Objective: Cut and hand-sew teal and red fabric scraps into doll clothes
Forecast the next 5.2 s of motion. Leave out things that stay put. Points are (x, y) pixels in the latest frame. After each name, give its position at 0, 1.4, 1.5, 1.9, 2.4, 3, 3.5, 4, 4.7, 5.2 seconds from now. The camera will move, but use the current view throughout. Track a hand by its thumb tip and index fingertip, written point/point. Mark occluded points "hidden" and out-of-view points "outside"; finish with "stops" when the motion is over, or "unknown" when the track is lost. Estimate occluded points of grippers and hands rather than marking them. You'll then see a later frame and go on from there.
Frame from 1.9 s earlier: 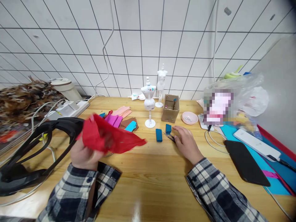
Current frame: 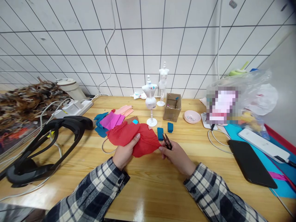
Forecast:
red fabric piece: (135, 137) (138, 130) (139, 130) (145, 145) (144, 147) (138, 137) (137, 137) stops
small black thread snips: (167, 142) (166, 145) (166, 149) (171, 142) (166, 143) (158, 163) (157, 154) stops
left hand: (140, 134)/(138, 125) (143, 140)/(142, 141) (144, 141)/(143, 144) (156, 157)/(160, 145) (157, 150)/(158, 139) (148, 142)/(146, 133) (148, 144)/(144, 132) (148, 143)/(144, 131) (148, 143)/(144, 131) (151, 146)/(149, 137)
right hand: (158, 147)/(160, 147) (168, 138)/(163, 145) (167, 139)/(161, 145) (161, 144)/(160, 140) (161, 143)/(160, 139) (154, 153)/(153, 157) (156, 150)/(154, 156) (155, 150)/(156, 157) stops

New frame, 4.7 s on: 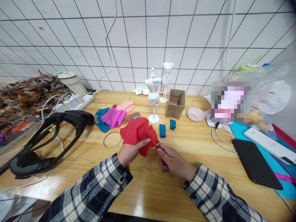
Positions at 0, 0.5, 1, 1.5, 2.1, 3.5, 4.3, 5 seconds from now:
red fabric piece: (139, 134) (140, 135) (140, 135) (141, 136) (142, 136) (143, 138) stops
small black thread snips: (158, 149) (159, 150) (158, 149) hidden hidden (163, 162) (158, 150) (161, 160)
left hand: (150, 140)/(146, 128) (153, 143)/(151, 133) (152, 141)/(150, 132) (154, 143)/(155, 136) (153, 142)/(151, 133) (154, 142)/(151, 133) (152, 139)/(149, 132) (151, 138)/(152, 133)
right hand: (157, 148)/(156, 155) (156, 148)/(158, 155) (157, 147)/(157, 155) (158, 147)/(156, 153) (157, 147)/(155, 153) (157, 146)/(157, 154) (157, 148)/(157, 156) (158, 147)/(157, 161)

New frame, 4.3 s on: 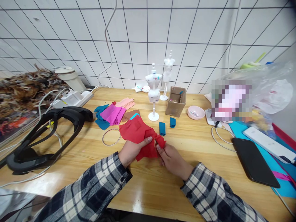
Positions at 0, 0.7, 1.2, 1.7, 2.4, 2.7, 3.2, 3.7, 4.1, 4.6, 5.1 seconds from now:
red fabric piece: (141, 136) (142, 136) (142, 136) (144, 137) (146, 142) (144, 137) (144, 136) (145, 141) stops
small black thread snips: (158, 147) (161, 157) (161, 157) (162, 155) (164, 158) (159, 153) (162, 159) (163, 159) (163, 159) (161, 154) hidden
left hand: (151, 137)/(149, 130) (150, 136)/(151, 131) (152, 137)/(153, 133) (153, 140)/(155, 133) (147, 136)/(152, 133) (154, 140)/(153, 136) (153, 140)/(153, 135) (151, 136)/(151, 133) (152, 138)/(152, 133) stops
right hand: (156, 145)/(156, 154) (157, 145)/(156, 159) (158, 144)/(157, 160) (159, 142)/(158, 154) (158, 146)/(153, 151) (158, 146)/(155, 153) (157, 145)/(160, 160) (157, 145)/(155, 153) (157, 145)/(156, 156) (157, 146)/(158, 158) (157, 144)/(153, 152)

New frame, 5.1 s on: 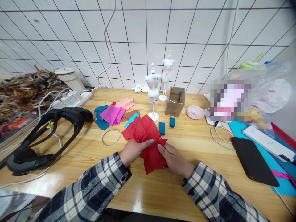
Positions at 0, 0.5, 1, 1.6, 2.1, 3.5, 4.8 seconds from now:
red fabric piece: (146, 139) (146, 140) (147, 142) (147, 144) (147, 143) (148, 146) (149, 151)
small black thread snips: hidden hidden hidden (162, 159) (162, 157) (159, 146) (159, 147)
left hand: (154, 140)/(153, 134) (154, 140)/(154, 135) (152, 138)/(151, 132) (155, 139)/(154, 132) (151, 135)/(151, 131) (149, 133)/(150, 130) (150, 136)/(152, 129)

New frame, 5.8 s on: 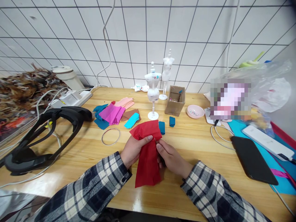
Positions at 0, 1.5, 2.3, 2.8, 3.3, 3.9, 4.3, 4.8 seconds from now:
red fabric piece: (148, 152) (149, 154) (148, 157) (156, 165) (154, 163) (153, 162) (152, 162) (151, 161)
small black thread snips: (160, 157) (160, 158) (159, 147) hidden hidden hidden hidden (160, 153)
left hand: (152, 137)/(152, 130) (152, 136)/(151, 129) (145, 130)/(150, 129) (150, 136)/(156, 136) (154, 139)/(156, 134) stops
right hand: (157, 144)/(156, 152) (156, 145)/(149, 144) (159, 142)/(158, 151) (158, 146)/(152, 148) (158, 144)/(154, 146) (158, 144)/(155, 149) (158, 144)/(154, 147) (158, 143)/(157, 152)

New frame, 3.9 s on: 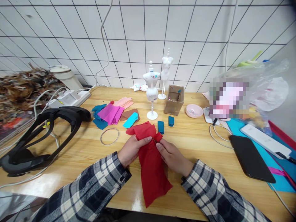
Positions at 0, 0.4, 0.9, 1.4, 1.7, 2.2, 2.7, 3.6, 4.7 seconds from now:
left hand: (152, 138)/(154, 133) (152, 138)/(154, 133) (152, 138)/(154, 134) (154, 139)/(156, 135) (151, 135)/(155, 133) (151, 136)/(153, 133) (152, 136)/(152, 132) (153, 138)/(152, 131) (150, 135)/(150, 129)
right hand: (157, 144)/(154, 149) (157, 143)/(153, 147) (157, 143)/(156, 151) (157, 143)/(151, 143) (158, 142)/(154, 148) (157, 144)/(156, 151) (156, 144)/(156, 150) (156, 143)/(151, 145) (156, 143)/(155, 150)

